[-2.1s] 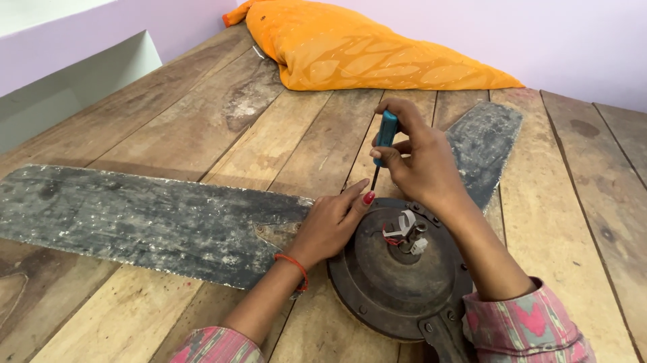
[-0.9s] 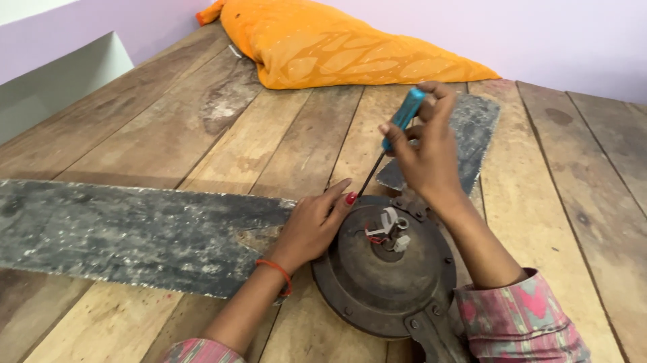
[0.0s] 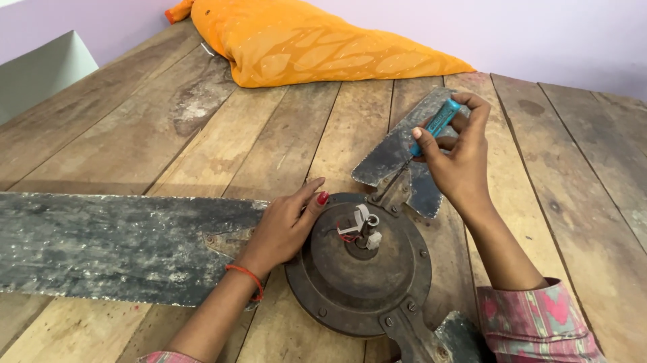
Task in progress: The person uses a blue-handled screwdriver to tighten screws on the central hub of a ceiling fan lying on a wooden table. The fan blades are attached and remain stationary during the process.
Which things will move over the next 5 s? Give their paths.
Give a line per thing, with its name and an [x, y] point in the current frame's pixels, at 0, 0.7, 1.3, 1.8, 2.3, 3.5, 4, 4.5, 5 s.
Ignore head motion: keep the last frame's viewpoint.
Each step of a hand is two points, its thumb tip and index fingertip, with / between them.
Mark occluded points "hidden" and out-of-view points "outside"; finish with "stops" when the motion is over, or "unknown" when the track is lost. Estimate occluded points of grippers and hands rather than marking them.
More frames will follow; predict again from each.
blue-handled screwdriver: [421, 146] [417, 144] [409, 142] [402, 142] [398, 145] stops
left hand: [325, 195]/[320, 181] [352, 255]/[345, 186] [356, 273]/[349, 194] [355, 270]/[349, 197] stops
right hand: [419, 129]/[454, 100] [410, 129]/[454, 91] [412, 130]/[426, 90] [397, 145]/[416, 90] [380, 149]/[411, 95] [401, 127]/[396, 101] [391, 125]/[389, 94] [397, 127]/[405, 96] [378, 127]/[396, 101]

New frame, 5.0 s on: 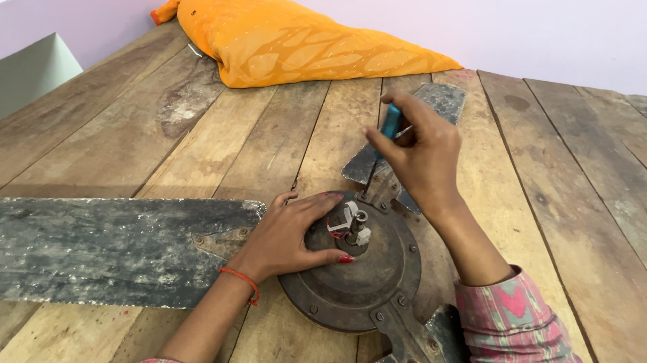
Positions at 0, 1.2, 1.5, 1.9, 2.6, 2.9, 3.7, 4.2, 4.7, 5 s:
blue-handled screwdriver: [382, 146] [379, 143] [376, 143] [367, 145] [410, 156] [412, 173] [399, 162] [400, 161] [390, 155] [398, 155]
left hand: [347, 265]/[338, 197] [348, 264]/[338, 199] [348, 264]/[339, 198] [349, 262]/[338, 199] [355, 254]/[321, 185] [388, 271]/[353, 205] [380, 260]/[358, 202] stops
right hand: [366, 126]/[382, 100] [379, 136]/[371, 96] [379, 133]/[372, 93] [375, 134]/[361, 94] [414, 142]/[432, 99] [415, 164]/[426, 125] [397, 153]/[398, 113] [395, 152]/[410, 108] [372, 152]/[402, 103] [402, 145]/[414, 102]

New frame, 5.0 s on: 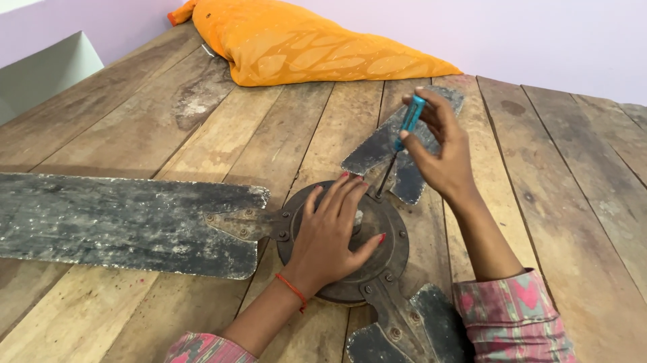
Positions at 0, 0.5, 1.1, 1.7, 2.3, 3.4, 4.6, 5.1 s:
right hand: [404, 134]/[416, 94] [407, 130]/[430, 105] [402, 121]/[418, 103] [411, 125]/[426, 106] [401, 130]/[421, 106] [397, 124]/[427, 104] [393, 139]/[397, 96] [403, 134]/[415, 91]

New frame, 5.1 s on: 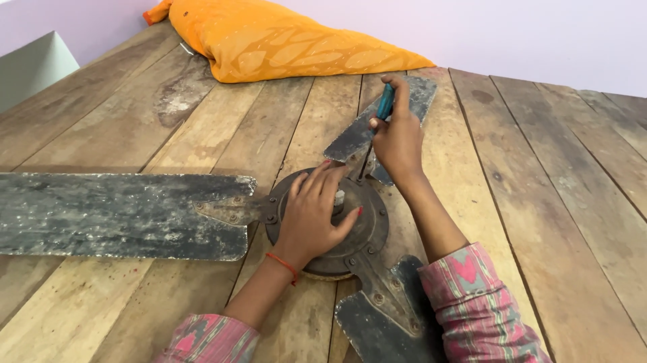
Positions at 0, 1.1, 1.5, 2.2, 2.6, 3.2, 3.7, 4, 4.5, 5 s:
blue-handled screwdriver: [377, 127] [418, 164] [419, 164] [418, 163] [418, 164] [419, 163] [419, 163] [406, 159] [401, 157] [406, 159]
right hand: [378, 121]/[386, 80] [414, 165]/[425, 126] [417, 164]/[426, 126] [414, 165]/[423, 127] [414, 164]/[423, 127] [415, 163]/[425, 126] [415, 161]/[434, 116] [395, 161]/[412, 110] [391, 152]/[407, 100] [399, 145]/[434, 107]

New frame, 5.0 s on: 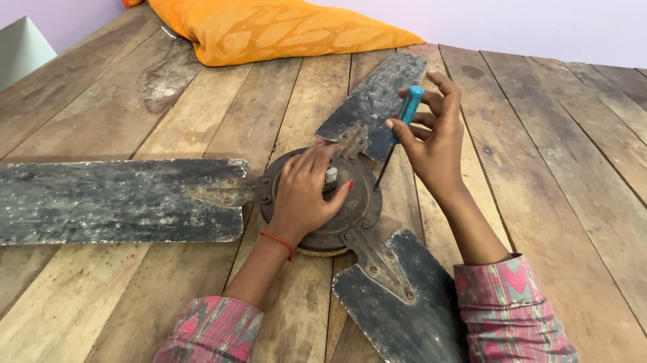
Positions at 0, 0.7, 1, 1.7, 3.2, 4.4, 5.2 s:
right hand: [391, 121]/[426, 80] [399, 116]/[436, 92] [394, 129]/[406, 77] [388, 130]/[407, 77] [380, 136]/[415, 87] [383, 135]/[428, 91] [402, 114]/[428, 100]

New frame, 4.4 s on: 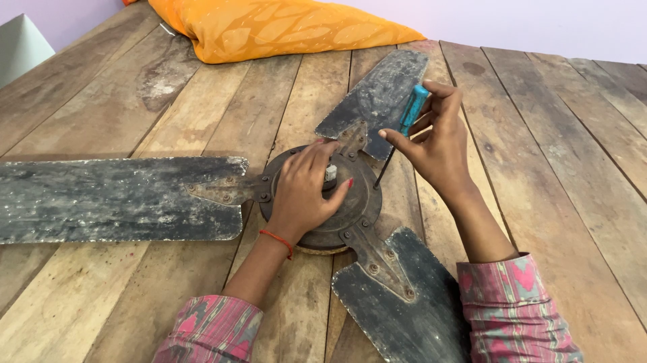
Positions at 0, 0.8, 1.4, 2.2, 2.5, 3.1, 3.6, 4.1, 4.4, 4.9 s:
blue-handled screwdriver: [401, 133] [400, 136] [397, 132] [392, 130] [394, 131] [397, 133] [396, 130] [416, 151] [403, 164] [395, 168]
right hand: [382, 132]/[427, 87] [402, 110]/[427, 96] [395, 117]/[413, 84] [385, 137]/[406, 77] [381, 140]/[416, 82] [396, 120]/[413, 92] [389, 118]/[414, 81] [425, 138]/[455, 100] [409, 152]/[433, 113] [393, 165]/[428, 101]

